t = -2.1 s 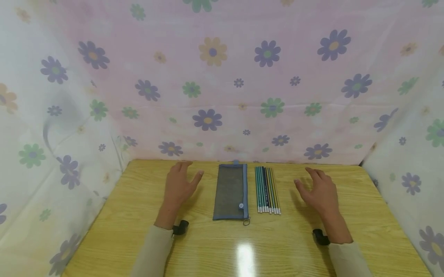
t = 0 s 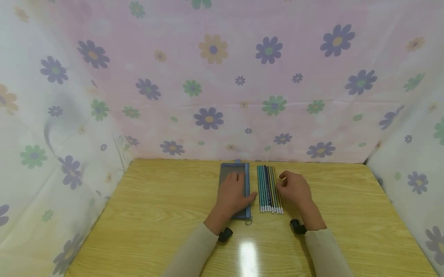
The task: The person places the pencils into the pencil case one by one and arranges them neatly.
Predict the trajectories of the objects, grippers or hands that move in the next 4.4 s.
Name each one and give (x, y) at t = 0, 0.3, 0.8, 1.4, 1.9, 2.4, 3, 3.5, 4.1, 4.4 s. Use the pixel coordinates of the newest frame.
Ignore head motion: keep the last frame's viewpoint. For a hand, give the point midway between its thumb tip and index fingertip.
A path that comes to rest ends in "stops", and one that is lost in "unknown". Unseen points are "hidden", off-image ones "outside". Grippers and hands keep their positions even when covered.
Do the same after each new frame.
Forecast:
yellow striped pencil: (278, 189) (278, 189) (278, 189) (279, 190) (280, 191) (277, 190) (270, 187) (262, 188) (255, 189) (253, 187)
right hand: (274, 181) (274, 185) (274, 186) (276, 192) (276, 193) (274, 192) (266, 189) (259, 190) (251, 187) (249, 187)

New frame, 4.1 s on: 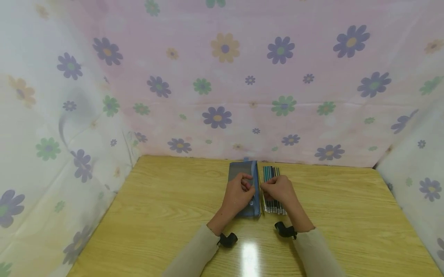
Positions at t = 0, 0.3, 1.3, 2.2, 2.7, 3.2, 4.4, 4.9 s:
right hand: (257, 187) (256, 187) (258, 184) (271, 180) (278, 180) (279, 187) (282, 191) (281, 190)

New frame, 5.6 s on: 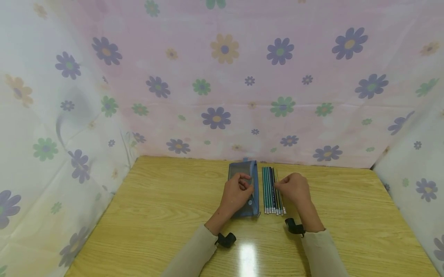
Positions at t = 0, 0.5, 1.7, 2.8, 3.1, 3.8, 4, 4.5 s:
yellow striped pencil: (279, 189) (272, 188) (260, 188) hidden hidden hidden hidden hidden
right hand: (272, 188) (266, 188) (255, 184) (255, 183) (260, 181) (272, 180) (274, 181) (276, 184)

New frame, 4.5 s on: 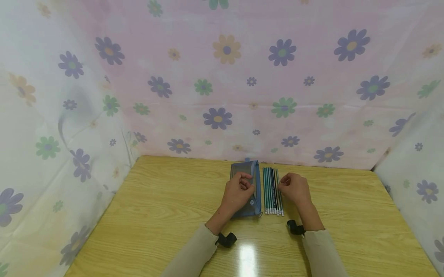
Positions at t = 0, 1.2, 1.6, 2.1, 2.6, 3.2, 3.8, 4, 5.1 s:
gray-green pencil: (280, 192) (284, 193) (284, 193) (281, 191) (275, 189) (267, 188) (263, 187) (261, 188) hidden
right hand: (276, 185) (277, 193) (278, 193) (276, 191) (270, 189) (263, 186) (258, 184) (257, 183) (264, 181)

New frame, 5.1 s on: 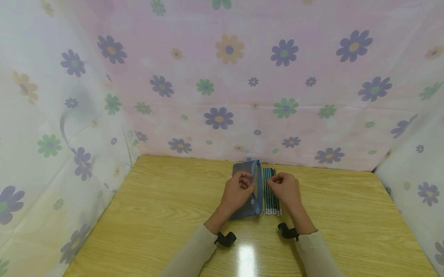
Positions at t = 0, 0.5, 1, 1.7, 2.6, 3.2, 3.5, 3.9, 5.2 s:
yellow striped pencil: (278, 192) (278, 192) (278, 192) (280, 192) (281, 190) (276, 189) (272, 189) (267, 187) hidden
right hand: (264, 181) (273, 183) (275, 190) (277, 193) (276, 191) (271, 191) (268, 189) (262, 187) (260, 184)

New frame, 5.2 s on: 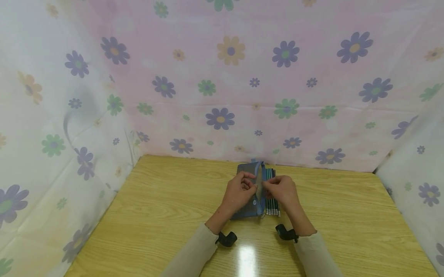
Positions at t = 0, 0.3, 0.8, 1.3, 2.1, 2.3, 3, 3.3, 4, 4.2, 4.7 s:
dark red and black pencil: (277, 192) (277, 192) (277, 192) (277, 192) (280, 194) (282, 194) (279, 191) (277, 188) (268, 187) (266, 187) (263, 187)
right hand: (261, 184) (265, 183) (273, 185) (273, 190) (276, 195) (278, 194) (275, 192) (271, 188) (264, 185) (262, 184) (258, 185)

